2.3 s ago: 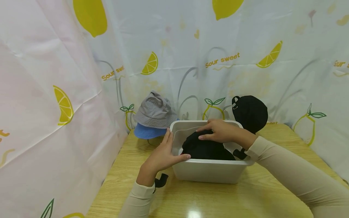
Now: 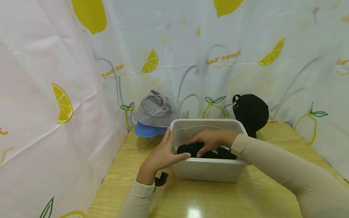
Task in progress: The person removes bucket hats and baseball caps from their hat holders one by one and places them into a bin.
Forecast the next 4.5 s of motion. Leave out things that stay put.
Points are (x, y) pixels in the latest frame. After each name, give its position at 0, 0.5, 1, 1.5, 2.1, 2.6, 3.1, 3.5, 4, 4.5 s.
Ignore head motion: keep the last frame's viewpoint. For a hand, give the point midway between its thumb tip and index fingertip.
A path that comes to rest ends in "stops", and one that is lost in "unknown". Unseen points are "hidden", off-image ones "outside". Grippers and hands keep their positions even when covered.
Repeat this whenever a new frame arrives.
right hand: (189, 152) (187, 156) (187, 155) (187, 156) (187, 157) (187, 157) (188, 151) (193, 142) (201, 125) (219, 106)

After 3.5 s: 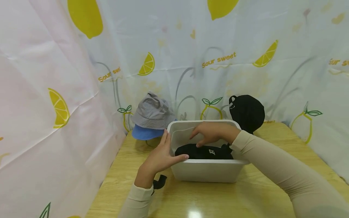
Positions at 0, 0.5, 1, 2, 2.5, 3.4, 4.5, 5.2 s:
black baseball cap with metal strap buckle: (248, 113) (248, 113) (248, 113) (248, 113) (248, 113) (242, 117) stops
right hand: (190, 143) (198, 126) (215, 107) (239, 100) (244, 99) (250, 102) (253, 107) (255, 107)

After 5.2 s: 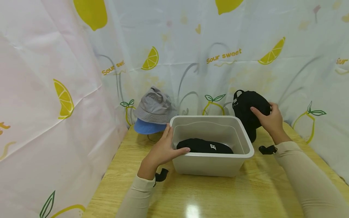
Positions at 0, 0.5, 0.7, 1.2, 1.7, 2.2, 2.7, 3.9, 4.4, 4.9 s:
black baseball cap with metal strap buckle: (250, 111) (252, 109) (253, 108) (255, 104) (256, 99) (258, 92) (257, 87) (250, 77) (241, 81) (233, 89)
right hand: (259, 105) (261, 101) (263, 99) (265, 94) (267, 88) (271, 80) (270, 74) (262, 66) (252, 70) (242, 77)

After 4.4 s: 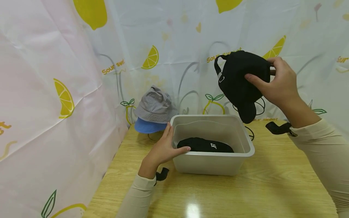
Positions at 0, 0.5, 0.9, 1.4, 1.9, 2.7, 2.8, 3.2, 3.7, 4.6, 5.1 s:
black baseball cap with metal strap buckle: (242, 80) (234, 88) (229, 92) (223, 100) (217, 109) (207, 123) (206, 124) (205, 131) (204, 133) (200, 137) (198, 139)
right hand: (253, 69) (243, 76) (237, 80) (229, 87) (221, 96) (208, 112) (207, 113) (205, 120) (203, 122) (199, 131) (197, 133)

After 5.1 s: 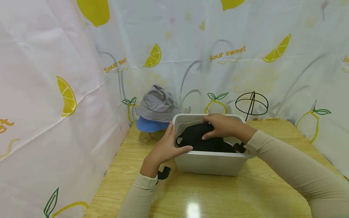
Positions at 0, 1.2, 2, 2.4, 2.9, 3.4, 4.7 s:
black baseball cap with metal strap buckle: (201, 138) (201, 141) (201, 142) (201, 146) (200, 146) (201, 146) (204, 142)
right hand: (199, 133) (193, 135) (191, 138) (189, 141) (188, 144) (188, 144) (191, 135)

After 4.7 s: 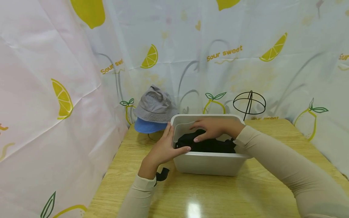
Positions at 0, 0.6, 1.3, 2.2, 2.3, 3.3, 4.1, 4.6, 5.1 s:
right hand: (189, 136) (194, 127) (204, 120) (231, 114) (233, 115) (234, 125) (234, 129) unknown

